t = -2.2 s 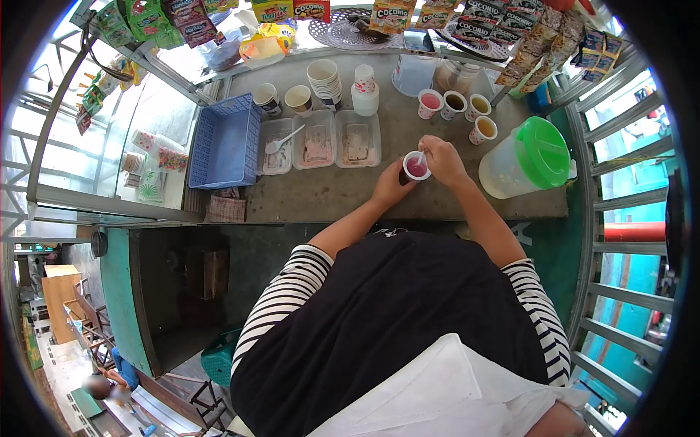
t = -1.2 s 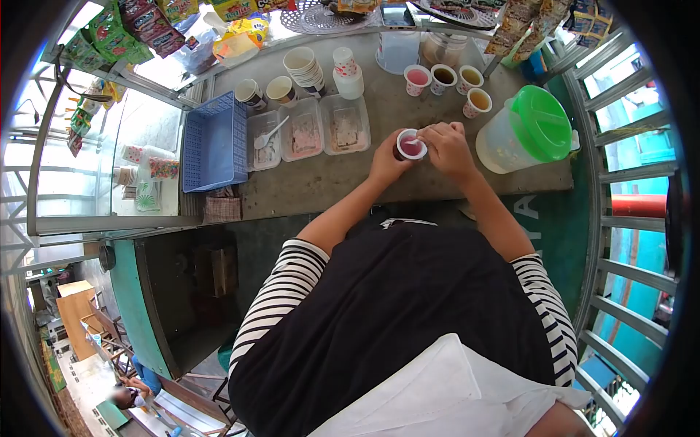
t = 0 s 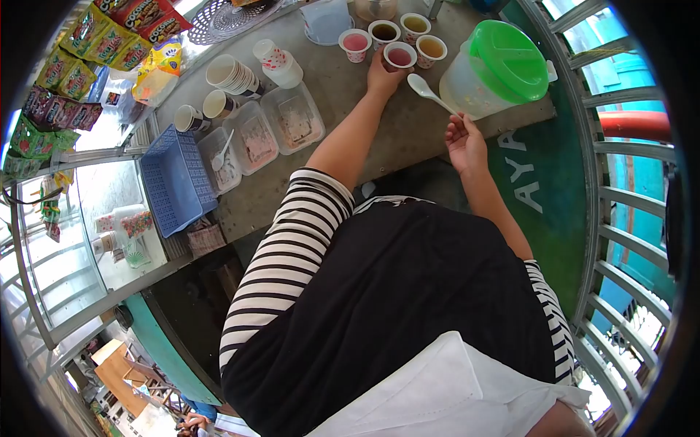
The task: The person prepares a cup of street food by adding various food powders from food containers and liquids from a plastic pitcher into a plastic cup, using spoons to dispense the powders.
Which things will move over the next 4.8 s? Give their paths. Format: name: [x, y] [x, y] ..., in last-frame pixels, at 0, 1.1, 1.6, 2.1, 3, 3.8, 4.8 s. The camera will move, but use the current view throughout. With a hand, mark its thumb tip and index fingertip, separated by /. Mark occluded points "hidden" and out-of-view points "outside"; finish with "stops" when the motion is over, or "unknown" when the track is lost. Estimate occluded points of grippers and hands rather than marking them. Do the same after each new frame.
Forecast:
white plastic spoon: [431, 94] [332, 110] [357, 104] [360, 100] [378, 125] [381, 64] [332, 30]
white plastic cup with red pattern: hidden hidden hidden hidden hidden [281, 90] [298, 122]
short stack of red-patterned plastic cups: [268, 52] [268, 52] [268, 52] [268, 52] [246, 40] [313, 74] [341, 87]
left hand: [413, 71]/[390, 46] [290, 197]/[285, 188] [302, 187]/[294, 178] [266, 110]/[257, 96] [244, 43]/[235, 17] [274, 95]/[268, 77] [292, 137]/[273, 120]
right hand: [468, 116]/[461, 112] [364, 105]/[357, 106] [392, 103]/[385, 104] [394, 109]/[387, 107] [401, 147]/[398, 141] [395, 100]/[395, 108] [352, 91]/[346, 66]

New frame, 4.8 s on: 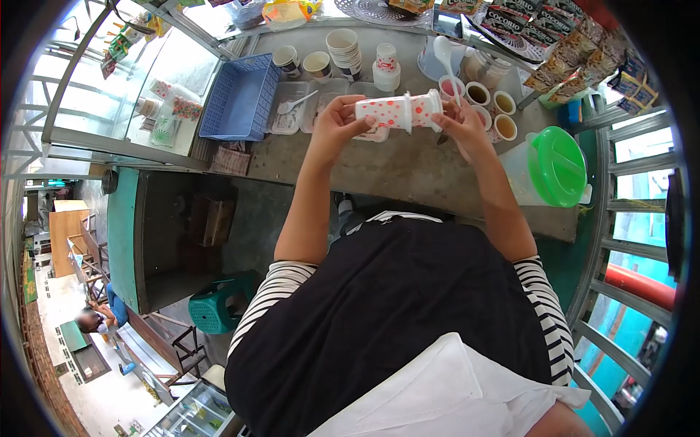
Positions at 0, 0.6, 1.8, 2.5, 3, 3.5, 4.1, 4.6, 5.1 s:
white plastic spoon: [448, 66] [430, 45] [397, 93] [397, 93] [397, 93] [412, 95] [425, 97] [427, 101] [427, 119]
white plastic cup with red pattern: [381, 113] [277, 105] [257, 93] [241, 109] [243, 100] [261, 101] [335, 150] [405, 159] [406, 156]
short stack of red-patterned plastic cups: [425, 110] [401, 46] [339, 88] [316, 113] [333, 76] [397, 40] [386, 55] stops
left hand: [371, 120]/[363, 99] [263, 123]/[270, 107] [240, 107]/[251, 95] [224, 125]/[237, 114] [227, 115]/[239, 105] [240, 115]/[256, 107] [339, 170]/[346, 149] [403, 175]/[399, 148] [369, 174]/[357, 149]
right hand: [433, 117]/[438, 99] [399, 65]/[410, 59] [382, 77]/[396, 82] [323, 121]/[321, 108] [346, 95]/[348, 91] [400, 58]/[402, 52] [434, 115]/[437, 105] [442, 122]/[444, 121] [444, 148]/[443, 150]

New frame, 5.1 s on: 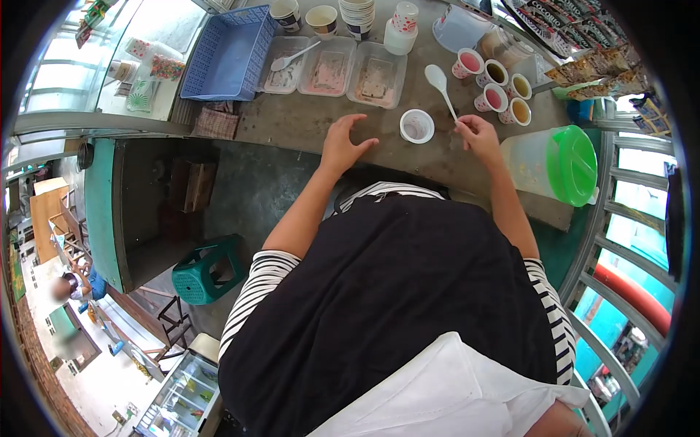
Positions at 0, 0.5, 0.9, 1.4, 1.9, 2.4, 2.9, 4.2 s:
white plastic spoon: [443, 91] [415, 126] [304, 92] [253, 98] [267, 105] [267, 101] [280, 87] [382, 40]
white plastic spoon: [293, 57] [293, 57] [293, 57] [284, 58] [335, 58] [331, 75] [317, 79] [401, 58]
white plastic cup with red pattern: [416, 127] [413, 127] [306, 111] [259, 109] [269, 116] [270, 115] [282, 104] [379, 65]
left hand: [375, 143]/[363, 115] [418, 146]/[416, 115] [321, 125]/[310, 102] [271, 114]/[258, 101] [278, 122]/[266, 107] [278, 121]/[267, 105] [288, 117]/[279, 98] [380, 84]/[376, 45]
right hand: [459, 124]/[456, 125] [430, 124]/[433, 122] [334, 53]/[337, 56] [305, 44]/[307, 46] [364, 40]/[362, 46] [355, 56]/[356, 65] [347, 66]/[344, 73] [471, 102]/[454, 90]

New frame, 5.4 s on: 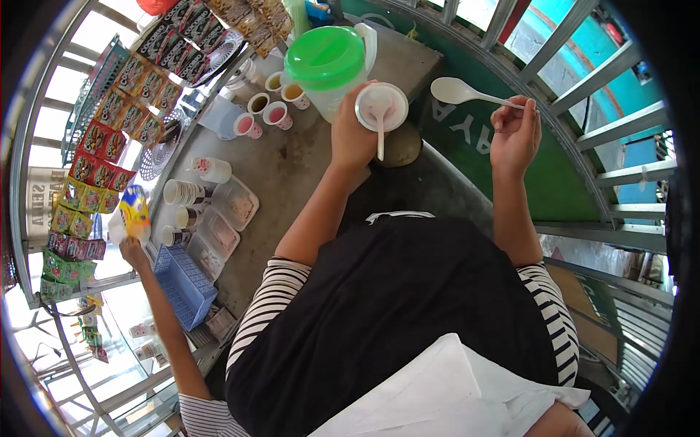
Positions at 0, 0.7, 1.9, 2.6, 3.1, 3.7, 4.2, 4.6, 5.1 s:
white plastic spoon: [381, 133] [377, 129] [183, 309] [196, 280] [209, 256] [190, 269] [187, 276] [205, 269] [211, 263]
white plastic spoon: [472, 95] [448, 94] [211, 229] [213, 253] [223, 242] [190, 249] [208, 241] [217, 239] [218, 247]
white plastic cup with red pattern: [381, 107] [375, 107] [189, 298] [206, 275] [222, 260] [204, 274] [197, 279] [217, 274] [223, 272]
left hand: [394, 116]/[371, 85] [387, 115]/[365, 87] [197, 291]/[187, 293] [215, 275]/[206, 270] [230, 263]/[220, 257] [212, 275]/[202, 272] [206, 277]/[188, 277] [227, 276]/[212, 272] [233, 276]/[221, 266]
right hand: [535, 103]/[513, 100] [509, 87]/[488, 90] [213, 217]/[215, 218] [216, 246]/[217, 243] [221, 227]/[224, 230] [194, 228]/[195, 233] [205, 225]/[206, 226] [209, 229]/[213, 229] [213, 232]/[219, 234]

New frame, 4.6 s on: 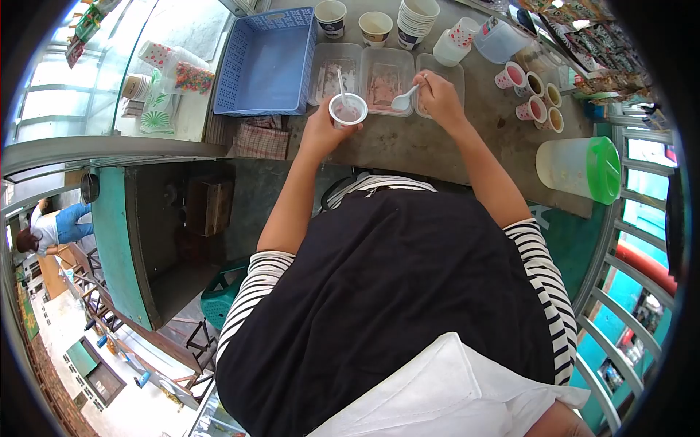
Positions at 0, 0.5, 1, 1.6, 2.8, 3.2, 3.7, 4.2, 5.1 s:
white plastic spoon: [342, 90] [356, 94] [345, 83] [360, 62] [501, 139] [494, 147] stops
white plastic spoon: [407, 96] [389, 97] [385, 82] [415, 97] stops
white plastic cup with red pattern: [348, 110] [356, 117] [348, 106] [389, 79] [503, 157] stops
plastic pitcher with green lid: [580, 168] [580, 168] [580, 168] [580, 168] [587, 169] [564, 174] [558, 174] [565, 181] [570, 184]
left hand: [361, 128]/[342, 101] [367, 135]/[356, 107] [361, 127]/[346, 100] [411, 93]/[383, 57] [503, 173]/[500, 145] [504, 176]/[496, 154] [501, 174]/[496, 154] unknown
right hand: [416, 81]/[413, 83] [408, 84]/[402, 89] [417, 90]/[406, 90] [483, 110]/[485, 98] [618, 174]/[612, 159] [589, 169]/[581, 151] [575, 168]/[570, 149] [580, 173]/[577, 151] [584, 172]/[580, 152]

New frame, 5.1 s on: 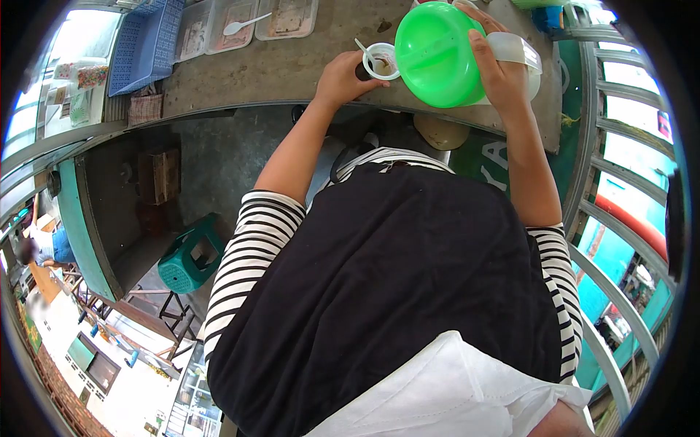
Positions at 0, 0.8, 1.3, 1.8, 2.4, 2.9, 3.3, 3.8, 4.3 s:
white plastic spoon: [364, 50] [365, 51] [365, 51] [365, 50] [366, 52] [365, 52] [360, 53] [359, 59] [359, 34]
white plastic cup with red pattern: [381, 62] [381, 62] [379, 62] [380, 61] [381, 62] [381, 62] [377, 56] [372, 52] [353, 47]
plastic pitcher with green lid: [455, 57] [455, 53] [447, 54] [447, 52] [454, 53] [507, 47] [515, 55] stops
left hand: [387, 86]/[374, 58] [387, 86]/[373, 58] [386, 86]/[373, 58] [386, 85]/[373, 58] [386, 86]/[373, 57] [384, 82]/[372, 58] [380, 74]/[366, 44] [382, 68]/[369, 41] [364, 57]/[341, 33]
right hand: [475, 31]/[463, 8] [474, 24]/[461, 5] [464, 26]/[451, 6] [464, 22]/[450, 1] [473, 22]/[458, 6] [557, 38]/[535, 18] [568, 75]/[548, 51] [390, 81]/[387, 63] [361, 30]/[361, 26]

